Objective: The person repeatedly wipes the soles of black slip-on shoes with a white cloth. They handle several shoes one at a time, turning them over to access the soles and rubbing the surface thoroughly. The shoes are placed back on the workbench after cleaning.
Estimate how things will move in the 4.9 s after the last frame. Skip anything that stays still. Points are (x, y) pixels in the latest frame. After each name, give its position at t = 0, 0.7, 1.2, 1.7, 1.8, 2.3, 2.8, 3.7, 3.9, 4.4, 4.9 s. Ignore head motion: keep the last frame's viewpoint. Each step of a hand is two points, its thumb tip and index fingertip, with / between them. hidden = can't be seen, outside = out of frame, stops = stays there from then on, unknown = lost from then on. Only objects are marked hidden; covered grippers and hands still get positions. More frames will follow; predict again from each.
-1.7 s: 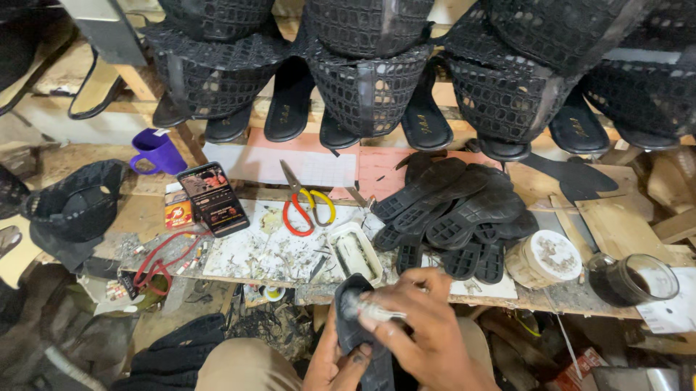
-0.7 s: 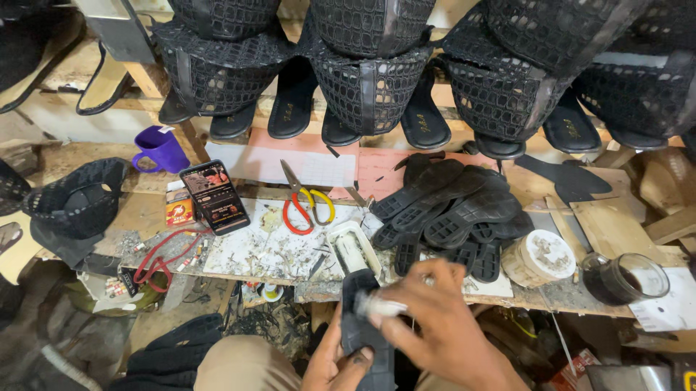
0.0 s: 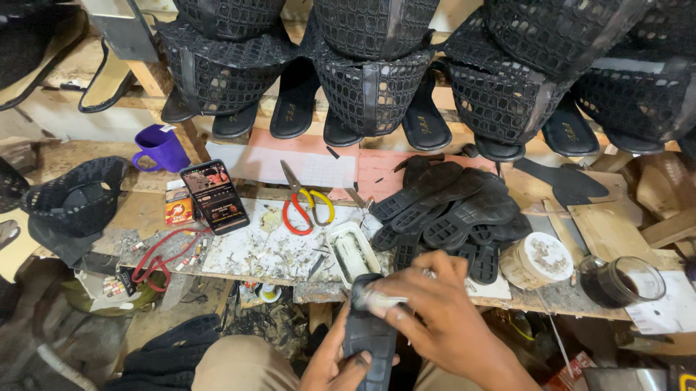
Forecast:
white cloth wad: (377, 300) (368, 309) (382, 286) (389, 283) (379, 309) (359, 356) (350, 388) (361, 366) (372, 354) (388, 313) (374, 298)
black rubber shoe sole: (369, 339) (365, 329) (362, 321) (372, 324) (364, 325) (355, 314) (340, 312) (331, 307) (329, 308) (337, 320) (347, 323)
left hand: (367, 353)/(357, 296) (362, 345)/(346, 295) (313, 319)/(363, 305) (314, 321)/(378, 313) (310, 319)/(374, 312) (305, 302)/(366, 293) (291, 290)/(341, 274) (269, 291)/(327, 268) (265, 303)/(325, 273) (277, 304)/(330, 278) (290, 316)/(342, 293)
right hand: (389, 313)/(378, 291) (376, 327)/(372, 304) (379, 302)/(375, 287) (387, 300)/(386, 283) (376, 322)/(376, 303) (361, 374)/(357, 351) outside/(348, 377) (375, 384)/(364, 352) (372, 370)/(373, 346) (385, 340)/(383, 324) (372, 331)/(371, 310)

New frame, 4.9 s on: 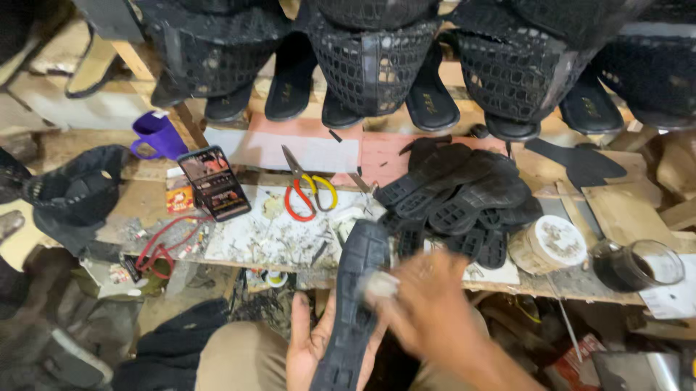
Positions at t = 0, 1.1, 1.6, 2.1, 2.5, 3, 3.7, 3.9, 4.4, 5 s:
white cloth wad: (377, 286) (376, 281) (408, 321) (427, 329) (429, 302) (457, 277) (446, 278) (448, 245) (488, 186) (440, 365)
black rubber shoe sole: (351, 310) (342, 307) (351, 304) (367, 309) (348, 295) (370, 281) (127, 330) hidden hidden hidden
black rubber shoe sole: (478, 200) (478, 200) (478, 200) (478, 200) (478, 200) (478, 200) (478, 200) (478, 200) (477, 197) (374, 286)
left hand: (293, 303)/(345, 280) (278, 289)/(328, 253) (348, 317)/(326, 274) (353, 323)/(358, 286) (324, 268)/(329, 250) (352, 281)/(346, 251) (136, 324)/(106, 315) (149, 342)/(125, 339) (139, 318)/(123, 309) (372, 286)/(370, 263)
right hand: (376, 319)/(375, 298) (379, 316)/(378, 302) (408, 333)/(407, 314) (420, 346)/(420, 327) (438, 318)/(430, 298) (459, 295)/(449, 278) (440, 296)/(446, 272) (437, 266)/(453, 236) (474, 207)/(491, 178) (434, 376)/(428, 339)

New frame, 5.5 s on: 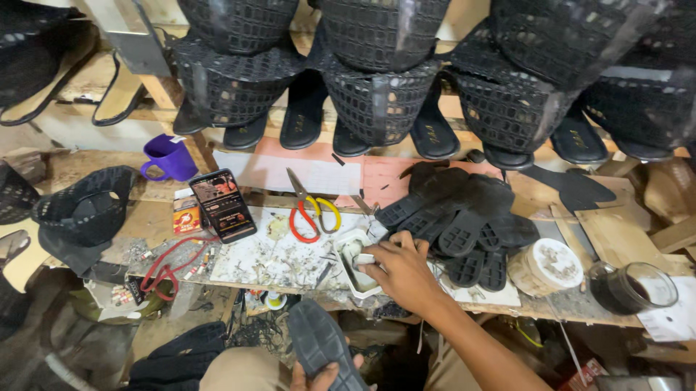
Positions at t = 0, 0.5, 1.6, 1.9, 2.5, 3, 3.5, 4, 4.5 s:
white cloth wad: (361, 260) (370, 260) (374, 309) (383, 288) (389, 296) (392, 304) (394, 295) (388, 302) outside
black rubber shoe sole: (326, 353) (337, 335) (357, 329) (366, 335) (366, 340) (365, 338) (374, 338) (370, 344) (353, 326)
left hand: (332, 366)/(319, 335) (340, 333)/(327, 308) (362, 340)/(336, 291) (367, 348)/(354, 296) (372, 356)/(352, 300) (370, 358)/(347, 296) (357, 351)/(359, 302) (321, 327)/(384, 322) (302, 310)/(356, 299)
right hand: (360, 271)/(364, 257) (368, 272)/(371, 258) (373, 316)/(372, 290) (387, 305)/(382, 282) (388, 314)/(383, 288) (389, 318)/(388, 292) (389, 313)/(386, 294) (386, 318)/(377, 299) outside/(354, 380)

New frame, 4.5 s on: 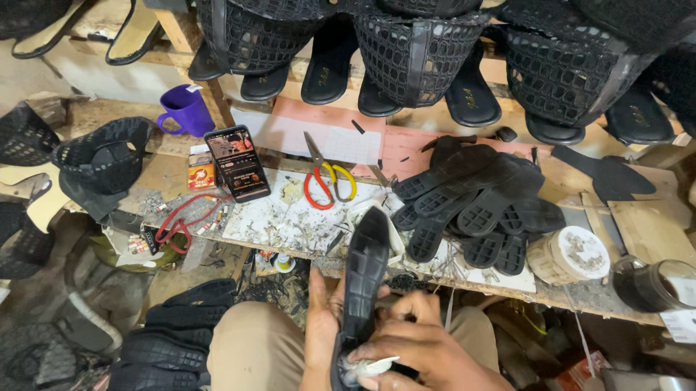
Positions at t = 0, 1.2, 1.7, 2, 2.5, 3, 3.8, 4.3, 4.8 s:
white cloth wad: (364, 368) (367, 367) (434, 240) (416, 287) (376, 321) (357, 371) (401, 337) (462, 298) (431, 271)
black rubber shoe sole: (361, 295) (347, 293) (364, 298) (357, 299) (368, 306) (367, 298) (338, 296) (414, 290) (404, 312)
left hand: (311, 275)/(367, 269) (297, 269)/(351, 251) (304, 281)/(371, 266) (299, 281)/(363, 267) (313, 281)/(376, 273) (313, 285)/(370, 270) (332, 280)/(334, 247) (396, 339)/(407, 298) (388, 332)/(401, 299)
right hand: (374, 370)/(359, 347) (383, 371)/(367, 348) (423, 263)/(423, 249) (408, 304)/(406, 284) (390, 324)/(384, 305) (372, 354)/(361, 341) (405, 350)/(401, 332) (474, 309)/(465, 289) (435, 282)/(440, 268)

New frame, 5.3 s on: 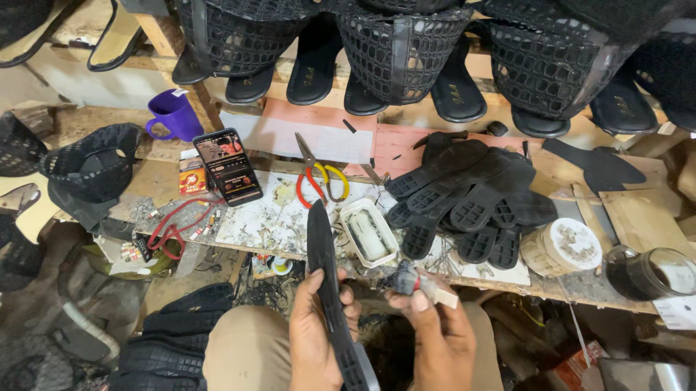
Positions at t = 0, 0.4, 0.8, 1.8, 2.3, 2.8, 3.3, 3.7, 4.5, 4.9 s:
white cloth wad: (420, 285) (429, 283) (446, 240) (496, 295) (549, 264) (474, 262) (390, 228) (378, 225) (389, 254) (392, 262)
black rubber shoe sole: (332, 299) (339, 306) (134, 336) hidden hidden hidden hidden hidden hidden hidden
black rubber shoe sole: hidden hidden hidden (480, 198) (494, 206) (422, 271) (340, 312) (339, 303) (371, 296) (375, 300)
left hand: (319, 271)/(343, 275) (301, 277)/(317, 258) (107, 348)/(116, 318) (476, 219)/(463, 194) (475, 246)/(466, 218) (410, 297)/(413, 274) (352, 308)/(347, 293) (350, 310)/(342, 288) (373, 310)/(355, 261) (378, 316)/(365, 265)
right hand: (419, 297)/(420, 275) (417, 304)/(434, 275) (427, 243)/(435, 225) (494, 300)/(500, 287) (531, 271)/(537, 258) (453, 297)/(490, 251) (387, 240)/(393, 224) (376, 237)/(383, 222) (382, 277)/(382, 254) (389, 277)/(388, 254)

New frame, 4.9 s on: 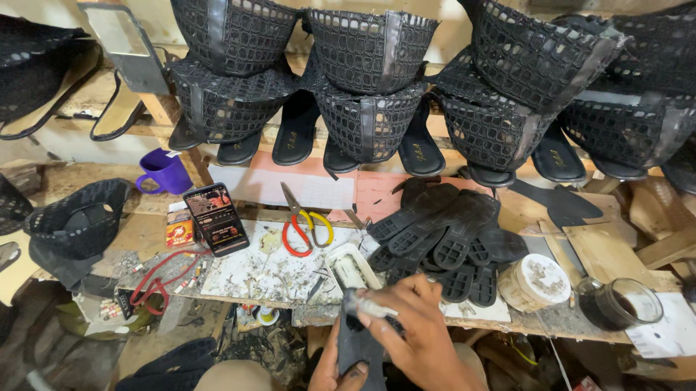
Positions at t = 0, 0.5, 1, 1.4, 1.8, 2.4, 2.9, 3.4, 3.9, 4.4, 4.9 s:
white cloth wad: (370, 307) (361, 328) (383, 292) (373, 312) outside outside outside (400, 273) (387, 306) (370, 352) (371, 305)
black rubber shoe sole: (359, 348) (360, 351) (360, 347) (359, 352) (345, 343) (335, 337) (311, 342) (340, 349) (345, 353) (347, 355) (353, 363)
left hand: (363, 364)/(348, 312) (364, 371)/(348, 316) (330, 359)/(355, 318) (315, 342)/(365, 335) (297, 327)/(352, 315) (287, 316)/(337, 306) (268, 317)/(317, 294) (288, 339)/(342, 315) (294, 336)/(350, 320) (299, 333)/(357, 323) (302, 344)/(353, 324)
right hand: (367, 323)/(366, 300) (371, 340)/(361, 313) (376, 306)/(376, 291) (374, 327)/(367, 308) outside outside outside (394, 291)/(393, 274) (388, 328)/(386, 313) (377, 371)/(369, 348) (374, 354)/(368, 337)

